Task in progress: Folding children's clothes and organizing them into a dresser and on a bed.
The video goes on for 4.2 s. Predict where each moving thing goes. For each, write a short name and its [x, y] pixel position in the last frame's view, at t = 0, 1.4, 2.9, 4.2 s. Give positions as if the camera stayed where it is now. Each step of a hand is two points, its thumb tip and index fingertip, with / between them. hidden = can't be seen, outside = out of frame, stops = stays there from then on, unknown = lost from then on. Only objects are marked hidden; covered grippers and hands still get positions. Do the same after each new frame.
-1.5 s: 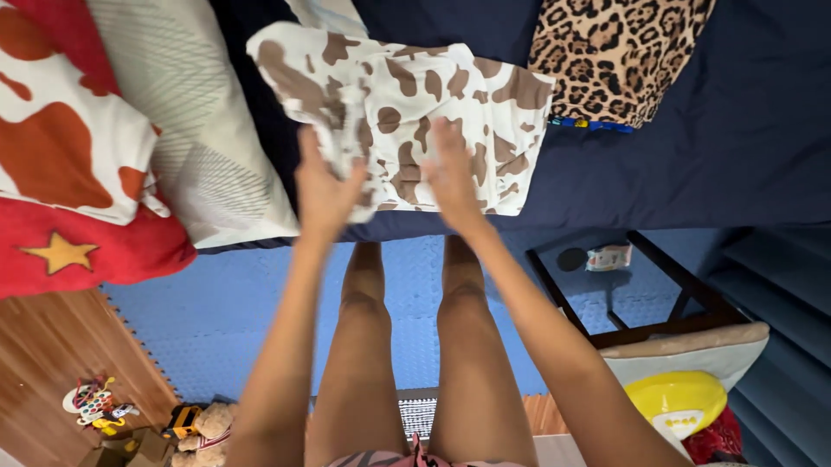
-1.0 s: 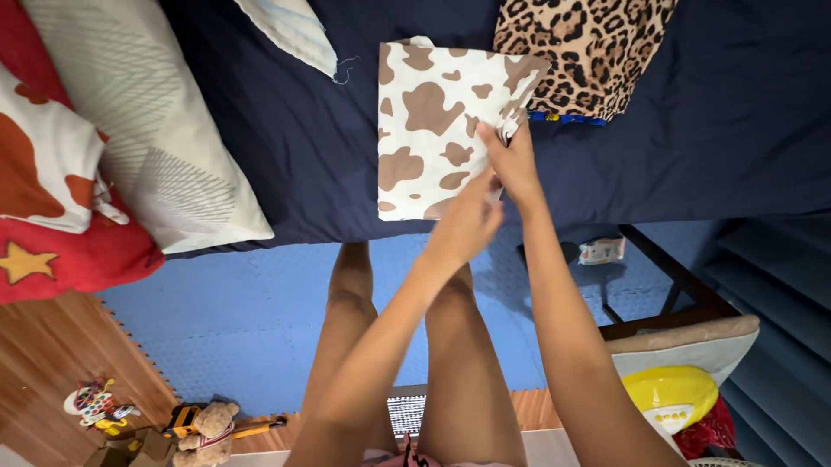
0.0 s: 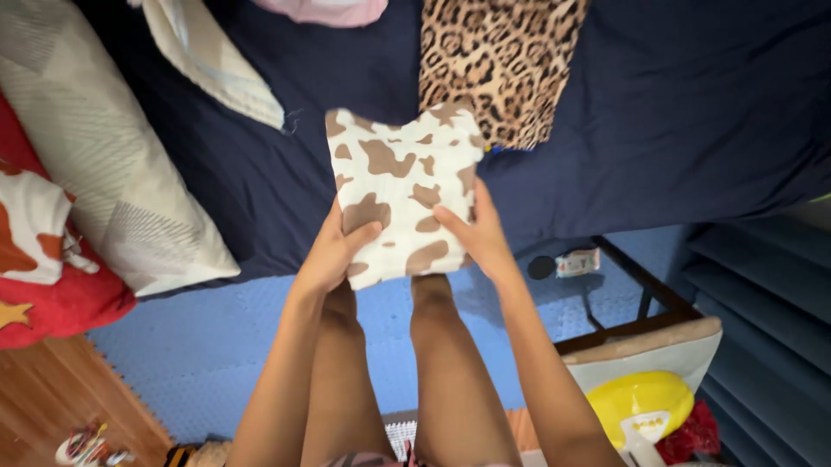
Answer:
brown and white cow-print garment: [405, 195] [479, 85] stops
orange and white cow-print garment: [31, 221] [31, 221] [329, 192] [326, 170]
left hand: [380, 226]/[368, 181] [339, 158]/[315, 112] [231, 158]/[169, 128] [277, 208]/[268, 173]
right hand: [439, 213]/[459, 178] [579, 105]/[612, 84] [405, 193]/[415, 172] [382, 237]/[401, 213]

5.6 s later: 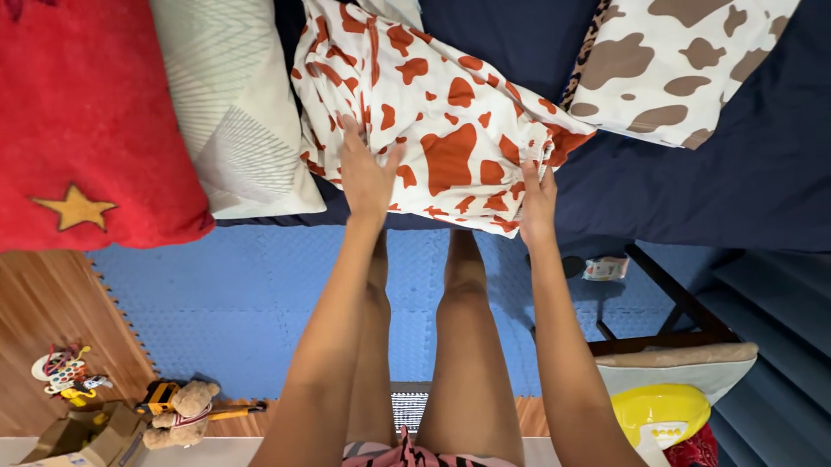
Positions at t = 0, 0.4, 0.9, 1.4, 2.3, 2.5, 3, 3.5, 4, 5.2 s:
brown and white cow-print garment: [675, 71] [675, 71] [675, 71] [675, 71] [675, 71] [675, 71] [675, 71] [675, 71] [684, 62] [469, 99]
orange and white cow-print garment: [428, 127] [434, 121] [438, 126] [433, 110] [365, 97] [364, 96] [397, 96] [462, 94] [473, 93] [487, 6]
folded leopard-print and blue clothes stack: [582, 58] [582, 58] [582, 58] [582, 58] [582, 58] [582, 58] hidden hidden hidden [661, 38]
left hand: [402, 144]/[363, 123] [382, 135]/[350, 111] [397, 50]/[364, 1] [512, 182]/[495, 130] [352, 93]/[334, 46] [416, 123]/[386, 68] [411, 126]/[389, 105] [414, 96]/[421, 89] [633, 54]/[605, 14] [423, 137]/[421, 121]
right hand: [530, 160]/[527, 149] [524, 156]/[535, 147] [524, 153]/[584, 144] [505, 177]/[542, 134] [389, 100]/[392, 50] [396, 116]/[449, 75] [413, 172]/[415, 119] [543, 186]/[551, 149] [678, 150]/[706, 117] [677, 62]/[730, 45]

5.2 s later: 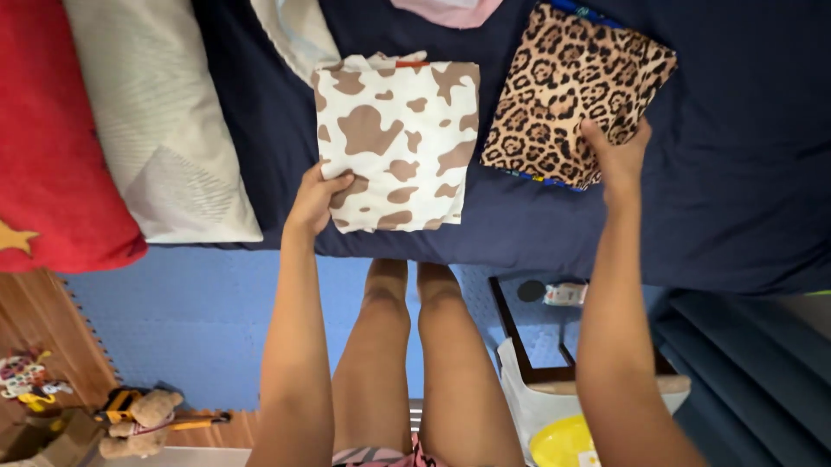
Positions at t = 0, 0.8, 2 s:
brown and white cow-print garment: [395, 145] [375, 143] [350, 244]
orange and white cow-print garment: [410, 64] [456, 92] hidden
folded leopard-print and blue clothes stack: [578, 97] [570, 97] [507, 224]
left hand: [351, 178]/[352, 163] [356, 160]/[318, 145] [329, 250]/[341, 240]
right hand: [584, 123]/[634, 109] [582, 128]/[601, 115] [525, 248]/[514, 236]

